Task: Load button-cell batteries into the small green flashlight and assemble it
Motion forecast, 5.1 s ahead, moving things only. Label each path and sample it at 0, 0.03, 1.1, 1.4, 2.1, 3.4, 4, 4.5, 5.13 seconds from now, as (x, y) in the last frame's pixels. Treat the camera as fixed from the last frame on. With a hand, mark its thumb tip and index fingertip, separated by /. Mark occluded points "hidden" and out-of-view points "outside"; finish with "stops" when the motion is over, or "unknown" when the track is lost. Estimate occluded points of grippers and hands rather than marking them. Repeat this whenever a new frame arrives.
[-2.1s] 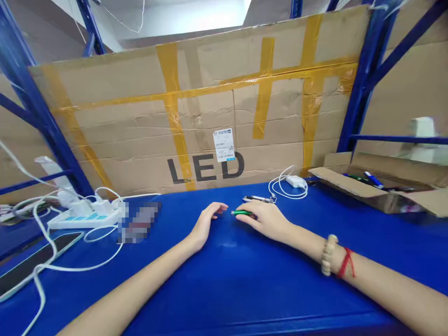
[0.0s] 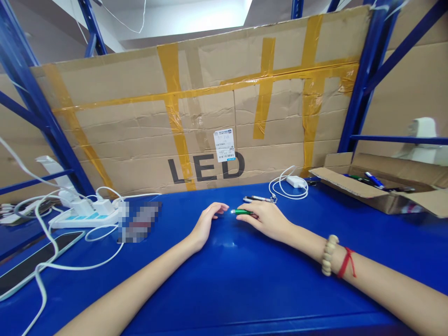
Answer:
small green flashlight: (242, 212) (243, 212) (243, 214) (243, 214) (242, 215) (246, 221) (241, 221) (220, 220) (218, 213)
left hand: (220, 204)/(229, 209) (219, 204)/(229, 209) (219, 204)/(229, 209) (219, 204)/(229, 209) (219, 206)/(229, 209) (218, 208)/(229, 212) (224, 211)/(231, 217) (212, 199)/(223, 203) (213, 200)/(223, 203)
right hand: (238, 216)/(236, 213) (238, 216)/(236, 213) (237, 217)/(237, 216) (237, 217)/(237, 216) (238, 219)/(234, 216) (236, 228)/(247, 230) (231, 225)/(246, 232) (210, 226)/(221, 229) (206, 215)/(217, 221)

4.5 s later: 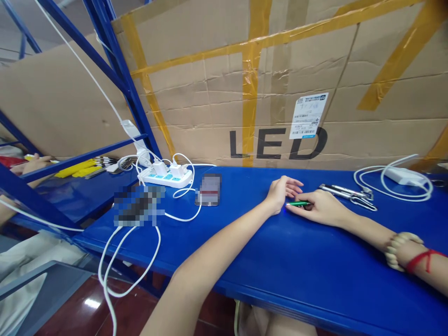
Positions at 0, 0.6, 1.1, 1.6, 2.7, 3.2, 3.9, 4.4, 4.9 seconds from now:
small green flashlight: (300, 203) (295, 195) (296, 193) hidden (293, 187) stops
left hand: (288, 180)/(304, 186) (289, 181)/(302, 186) (290, 181)/(301, 188) (285, 177)/(294, 181) (276, 170)/(291, 175) (272, 170)/(288, 175) (275, 174)/(285, 175) stops
right hand: (288, 208)/(296, 212) (284, 196)/(290, 204) (283, 195)/(289, 203) unknown

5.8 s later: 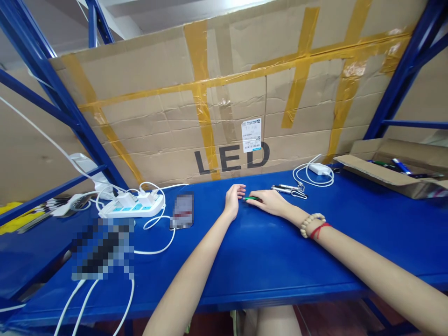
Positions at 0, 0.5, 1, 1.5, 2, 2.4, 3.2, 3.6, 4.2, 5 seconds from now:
small green flashlight: (251, 198) (249, 194) (226, 191) (215, 192) stops
small silver flashlight: (282, 189) (282, 189) (274, 193) (266, 196) (257, 199) stops
left hand: (238, 187)/(246, 186) (247, 195)/(250, 191) (225, 192)/(227, 190) (236, 193)/(238, 186) (247, 198)/(250, 197) (250, 195)/(251, 201) (239, 189)/(245, 196) (233, 188)/(240, 190) stops
right hand: (247, 200)/(250, 201) (250, 198)/(247, 196) (263, 188)/(260, 186) (265, 193)/(265, 191) (253, 198)/(263, 201) (253, 191)/(257, 200) (250, 198)/(252, 204) stops

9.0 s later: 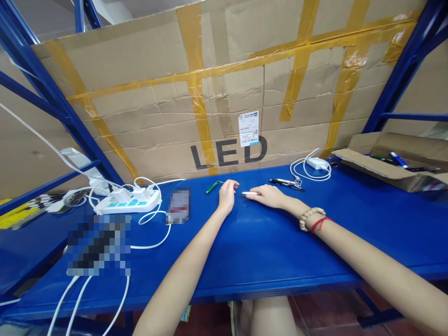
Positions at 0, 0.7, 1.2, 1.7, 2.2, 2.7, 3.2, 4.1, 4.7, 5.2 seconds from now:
small silver flashlight: (251, 193) (251, 193) (251, 194) (251, 196) (251, 194) (245, 191) (235, 190) (216, 189) stops
small black flashlight: (279, 181) (279, 181) (279, 181) (279, 181) (279, 181) (279, 181) hidden hidden (257, 186) (252, 190)
left hand: (232, 183)/(239, 187) (232, 183)/(239, 186) (232, 183)/(239, 186) (232, 183)/(240, 186) (231, 183)/(239, 186) (248, 191)/(247, 189) (232, 190)/(234, 184) (243, 192)/(248, 194) (244, 192)/(247, 186) (244, 188)/(246, 190)
right hand: (245, 195)/(250, 201) (245, 195)/(251, 201) (245, 196)/(254, 202) (245, 197)/(256, 204) (246, 195)/(251, 201) (250, 192)/(244, 192) (258, 187)/(260, 181) (276, 182)/(270, 178) (258, 187)/(256, 186) (249, 188)/(249, 192)

